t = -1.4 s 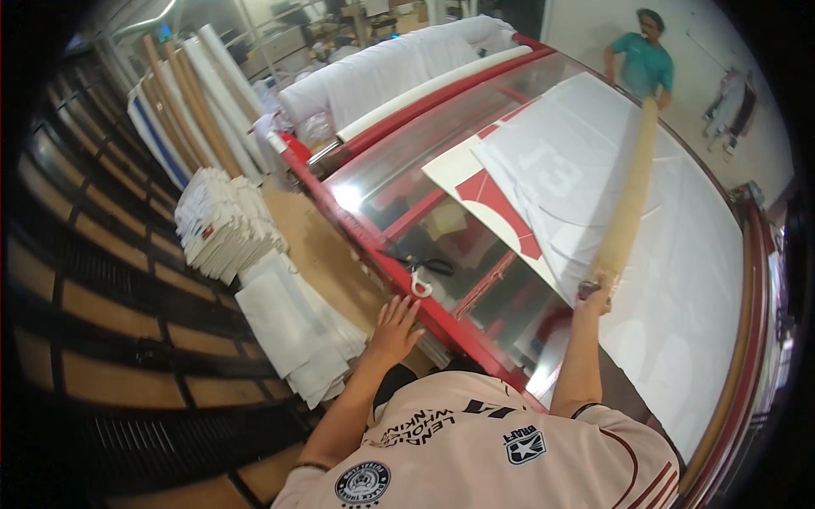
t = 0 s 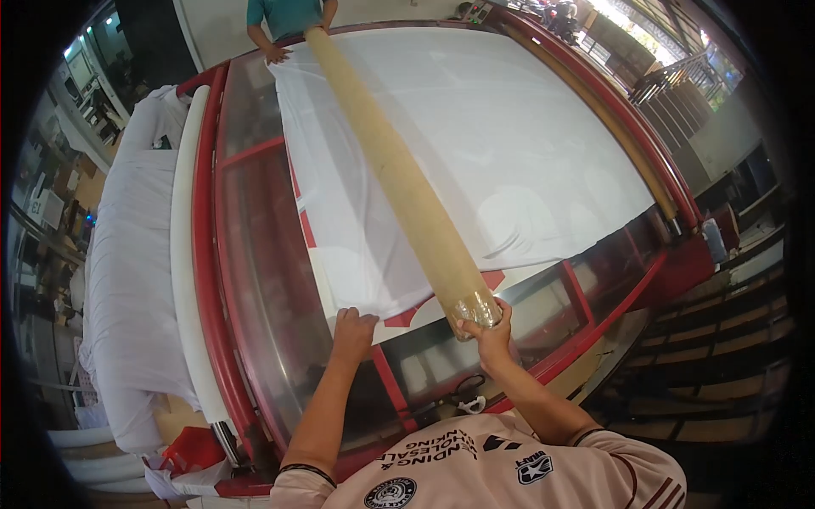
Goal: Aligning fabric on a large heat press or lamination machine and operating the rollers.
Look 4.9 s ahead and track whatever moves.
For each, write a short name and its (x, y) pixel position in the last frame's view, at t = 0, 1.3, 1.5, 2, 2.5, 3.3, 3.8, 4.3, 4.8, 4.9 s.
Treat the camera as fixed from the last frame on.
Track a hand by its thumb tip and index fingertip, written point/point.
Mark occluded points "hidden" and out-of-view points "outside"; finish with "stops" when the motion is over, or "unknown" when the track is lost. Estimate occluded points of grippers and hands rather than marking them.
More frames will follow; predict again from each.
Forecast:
long brown cardboard tube: (392, 165) (375, 171) (369, 174) (379, 184) (376, 178) (387, 158) stops
white fabric sheet: (465, 159) (457, 174) (453, 183) (475, 191) (467, 183) (451, 133) stops
left hand: (370, 322)/(373, 317) (320, 360)/(322, 360) (323, 361)/(325, 361) (332, 361)/(333, 353) (400, 340)/(388, 316) (338, 277)/(322, 260) (361, 340)/(338, 322) (369, 418)/(346, 407) (362, 419)/(341, 407) (362, 420)/(341, 408)
right hand: (459, 322)/(490, 300) (431, 325)/(471, 301) (430, 331)/(469, 301) (438, 338)/(469, 304) (445, 332)/(471, 298) (481, 323)/(489, 296) (481, 318)/(494, 291) (524, 357)/(534, 334) (526, 375)/(532, 349) (525, 377)/(531, 349)

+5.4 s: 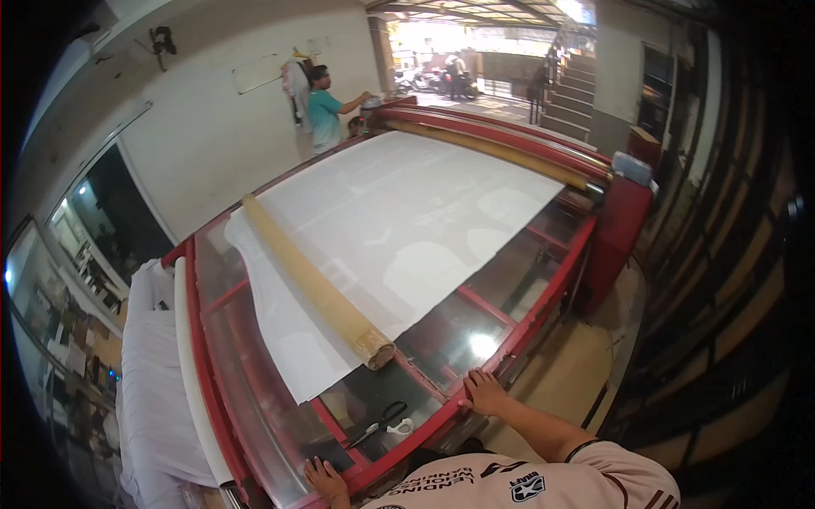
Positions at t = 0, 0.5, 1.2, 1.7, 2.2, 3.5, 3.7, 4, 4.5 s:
gray tape-wrapped weight block: (633, 168) (633, 168) (633, 168) (633, 168) (631, 173) (529, 292) (488, 321) (456, 340) (466, 336)
left hand: (327, 463)/(317, 458) (333, 437)/(319, 429) unknown
right hand: (460, 401)/(468, 375) (494, 420)/(505, 397) (610, 426)/(613, 429) (663, 243)/(668, 235) (635, 176)/(635, 156) (549, 295)/(527, 271) (511, 323)/(486, 301) (477, 344)/(449, 323) (479, 279)/(475, 258)

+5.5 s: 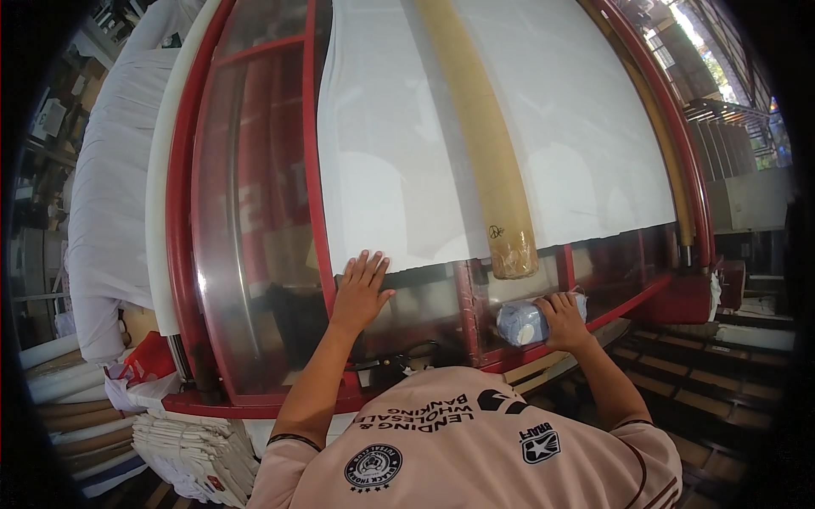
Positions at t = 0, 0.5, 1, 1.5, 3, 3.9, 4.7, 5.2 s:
gray tape-wrapped weight block: (537, 318) (464, 276) (407, 169) (416, 176) stops
left hand: (394, 291)/(386, 259) (399, 296)/(390, 264) (398, 291)/(392, 268) (386, 288)/(385, 266) (332, 300)/(330, 278) (171, 301)/(158, 306) (162, 301)/(172, 299) (142, 315)/(147, 305)
right hand: (547, 332)/(539, 302) (459, 293)/(492, 230) (384, 163)/(430, 127) (545, 252)/(566, 236) (382, 357)/(395, 330) (389, 354)/(401, 331) stops

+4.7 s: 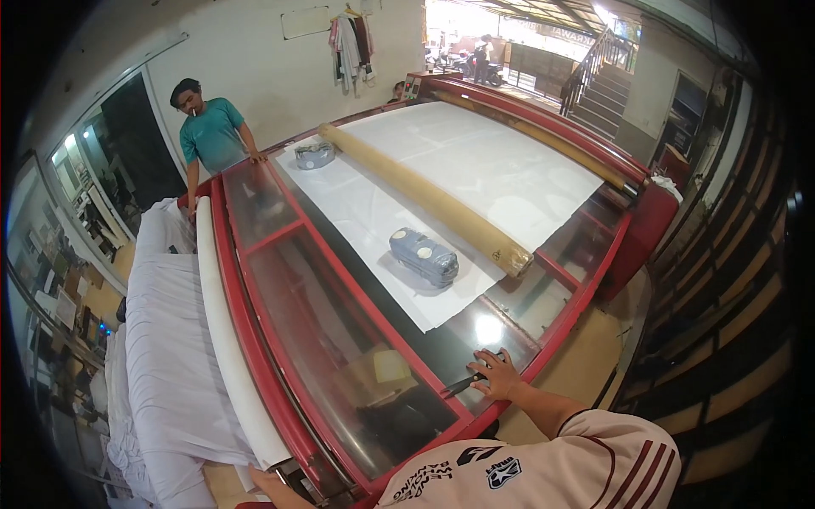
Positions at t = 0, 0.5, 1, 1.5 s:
red jersey print transfer paper: hidden hidden (241, 350) (250, 328)
left hand: (253, 457)/(260, 457) (235, 471)/(236, 464) (326, 431)/(317, 421) (350, 466)/(339, 457)
right hand: (472, 385)/(470, 365) (471, 385)/(468, 364) (341, 402)/(347, 385) (333, 369)/(336, 368)

